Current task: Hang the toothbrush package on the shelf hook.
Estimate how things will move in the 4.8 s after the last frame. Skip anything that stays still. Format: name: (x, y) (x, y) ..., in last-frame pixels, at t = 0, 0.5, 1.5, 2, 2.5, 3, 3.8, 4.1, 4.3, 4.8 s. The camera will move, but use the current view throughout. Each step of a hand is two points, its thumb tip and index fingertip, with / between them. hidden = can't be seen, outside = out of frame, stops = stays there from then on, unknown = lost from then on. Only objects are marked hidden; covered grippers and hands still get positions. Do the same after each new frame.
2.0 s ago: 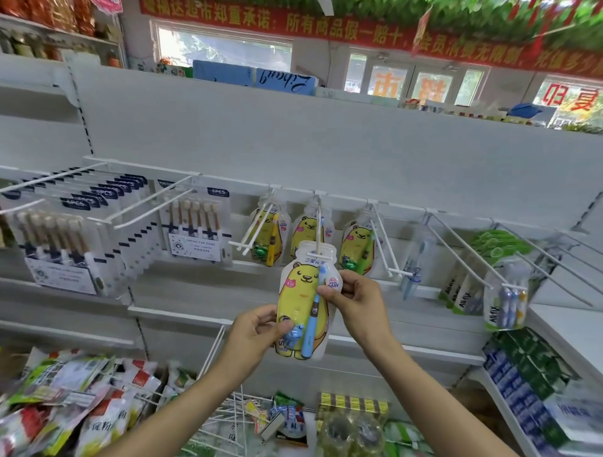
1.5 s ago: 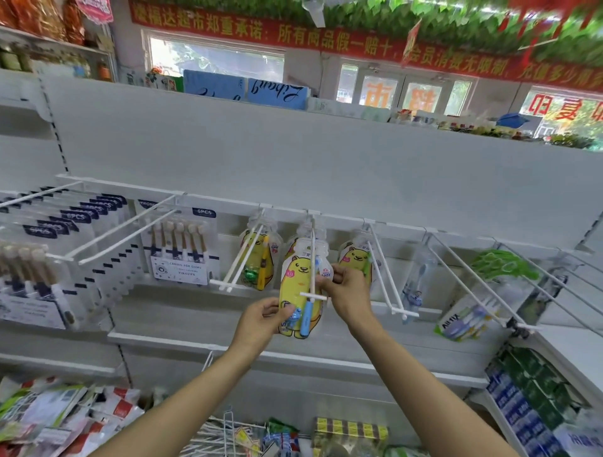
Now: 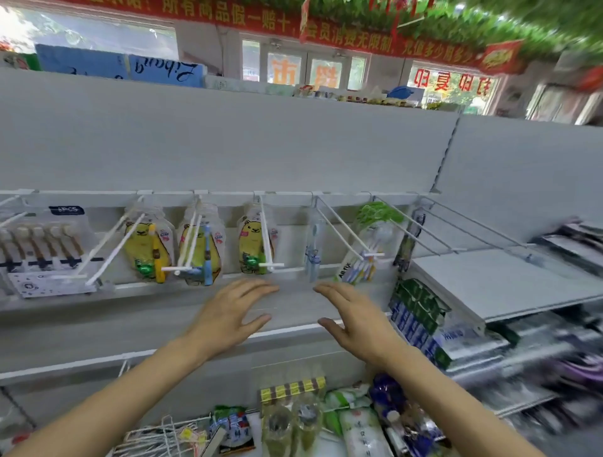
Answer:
single blue toothbrush in clear case: hidden hidden (579, 255) (556, 261) (559, 245) (548, 244) (509, 299) (469, 328) (412, 329) (351, 312)
six-piece toothbrush pack: hidden (568, 257) (568, 257) (566, 257) (566, 242) (544, 232) (501, 288) (464, 303) (435, 317) (409, 324)
left hand: (271, 314)/(276, 286) (463, 331)/(463, 305) (564, 269)/(573, 256) (538, 261)/(546, 257) (558, 249)/(555, 239) (552, 242)/(547, 238) (517, 306)/(512, 292) (503, 339)/(454, 315) (429, 338)/(412, 315) (357, 320)/(354, 296)
right hand: (319, 317)/(316, 285) (513, 342)/(501, 306) outside (590, 264)/(594, 258) outside outside (581, 287)/(578, 279) (537, 306)/(533, 296) (498, 322)/(496, 310) (460, 329)/(457, 315)

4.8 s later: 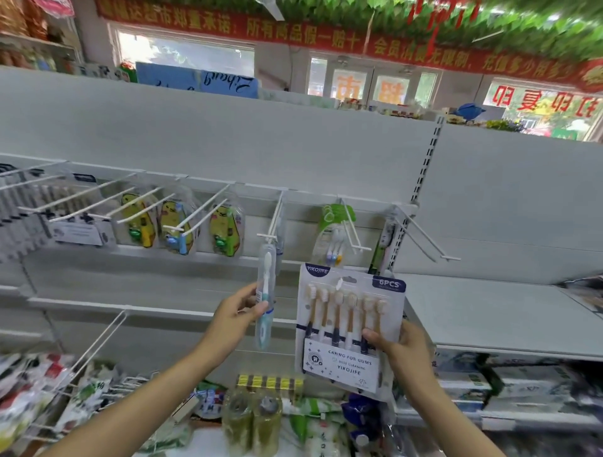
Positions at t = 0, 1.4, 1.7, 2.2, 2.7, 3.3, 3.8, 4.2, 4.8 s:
single blue toothbrush in clear case: (266, 295) (276, 250) stops
six-piece toothbrush pack: (350, 330) (318, 313) (260, 317) (115, 310) outside outside outside stops
left hand: (264, 301)/(267, 279) (264, 292)/(275, 296) (228, 348)/(220, 324) (56, 342)/(62, 319) outside outside outside outside outside
right hand: (364, 333)/(367, 320) (335, 315)/(338, 304) (278, 319)/(279, 309) (124, 303)/(126, 292) outside outside outside outside outside

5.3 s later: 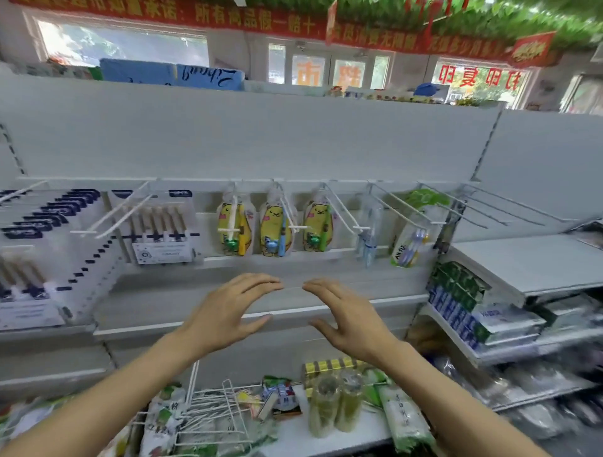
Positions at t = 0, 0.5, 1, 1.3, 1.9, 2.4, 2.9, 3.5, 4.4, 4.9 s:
yellow bear pack with blue toothbrush: hidden hidden hidden hidden outside outside outside outside (602, 231) outside
yellow bear pack with blue toothbrush: hidden hidden hidden hidden outside outside outside outside (602, 234) (599, 261)
left hand: (273, 315)/(282, 284) (479, 321)/(477, 291) (556, 289)/(555, 267) (592, 269)/(593, 251) outside outside outside (597, 204)/(597, 203) (562, 237)/(555, 228) (546, 262)/(536, 252)
right hand: (310, 318)/(305, 285) (523, 330)/(511, 294) (595, 299)/(584, 273) outside outside outside outside outside (590, 230)/(586, 233) (582, 251)/(576, 258)

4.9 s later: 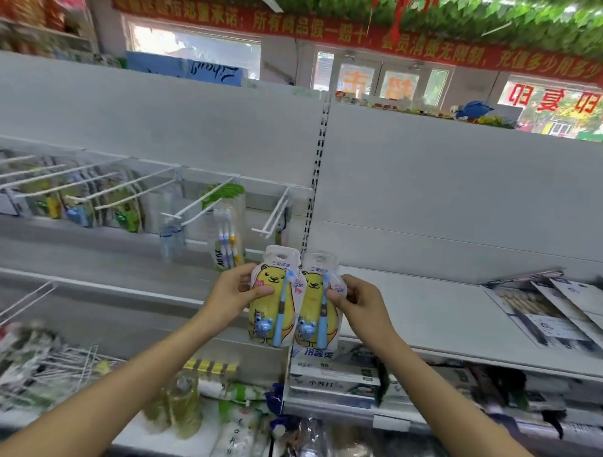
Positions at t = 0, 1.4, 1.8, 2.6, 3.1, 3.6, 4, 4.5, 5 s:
yellow bear pack with blue toothbrush: (275, 297) outside outside outside outside outside outside outside outside
yellow bear pack with blue toothbrush: (318, 303) outside outside outside outside outside outside outside outside
left hand: (272, 290)/(273, 276) outside outside outside outside outside outside outside outside
right hand: (327, 287)/(328, 297) outside outside outside outside outside (11, 236)/(7, 228) (24, 243)/(22, 238) (33, 245)/(24, 237)

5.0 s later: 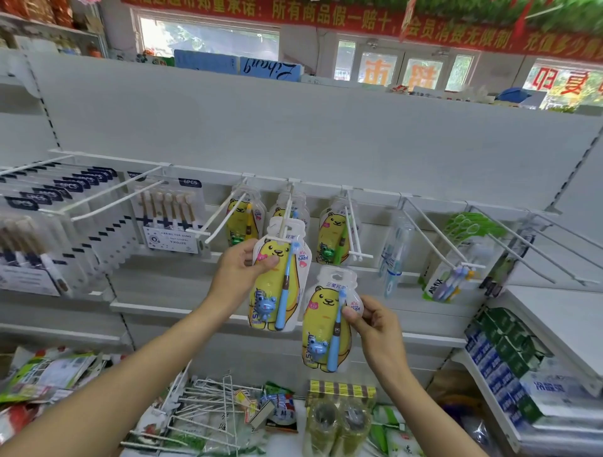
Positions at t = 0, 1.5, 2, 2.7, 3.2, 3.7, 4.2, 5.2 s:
yellow bear pack with blue toothbrush: (279, 275) (283, 225) (283, 225) (283, 225) hidden hidden hidden hidden
yellow bear pack with blue toothbrush: (330, 319) (290, 310) (277, 309) (277, 293) (282, 258) (286, 247) stops
left hand: (277, 259)/(277, 248) (285, 365)/(284, 340) (264, 361)/(263, 344) (267, 339)/(264, 323) (276, 292)/(273, 281) (279, 275)/(279, 268) (286, 301)/(290, 283) outside
right hand: (343, 308)/(338, 301) (308, 295)/(301, 286) (298, 261)/(291, 280) (295, 244)/(294, 257) (299, 216)/(297, 234) (300, 206)/(303, 228) (323, 284)/(327, 273) outside

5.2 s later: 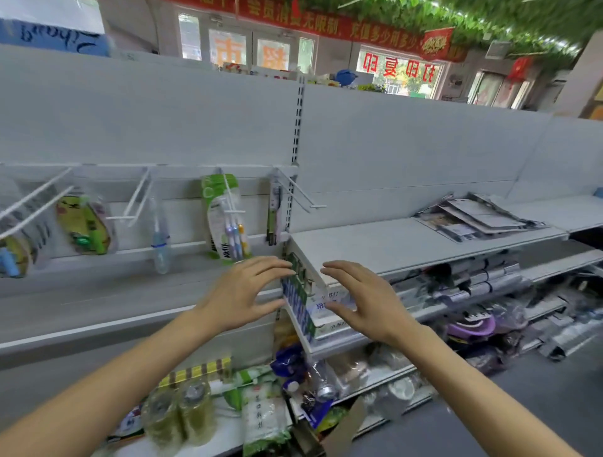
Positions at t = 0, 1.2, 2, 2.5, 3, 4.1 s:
six-piece toothbrush pack: (450, 227) (450, 227) (442, 233) (448, 224) (412, 204) (408, 221)
six-piece toothbrush pack: hidden (476, 209) (468, 215) (473, 201) (457, 193) (459, 212)
left hand: (289, 300)/(293, 272) (446, 223)/(443, 210) (435, 220)/(420, 209) (441, 209)/(432, 204) (404, 187)/(399, 184) (395, 225)/(391, 211)
right hand: (326, 302)/(323, 270) (479, 227)/(477, 215) (487, 246)/(477, 230) (484, 215)/(476, 196) (481, 199)/(475, 190) (466, 229)/(466, 225)

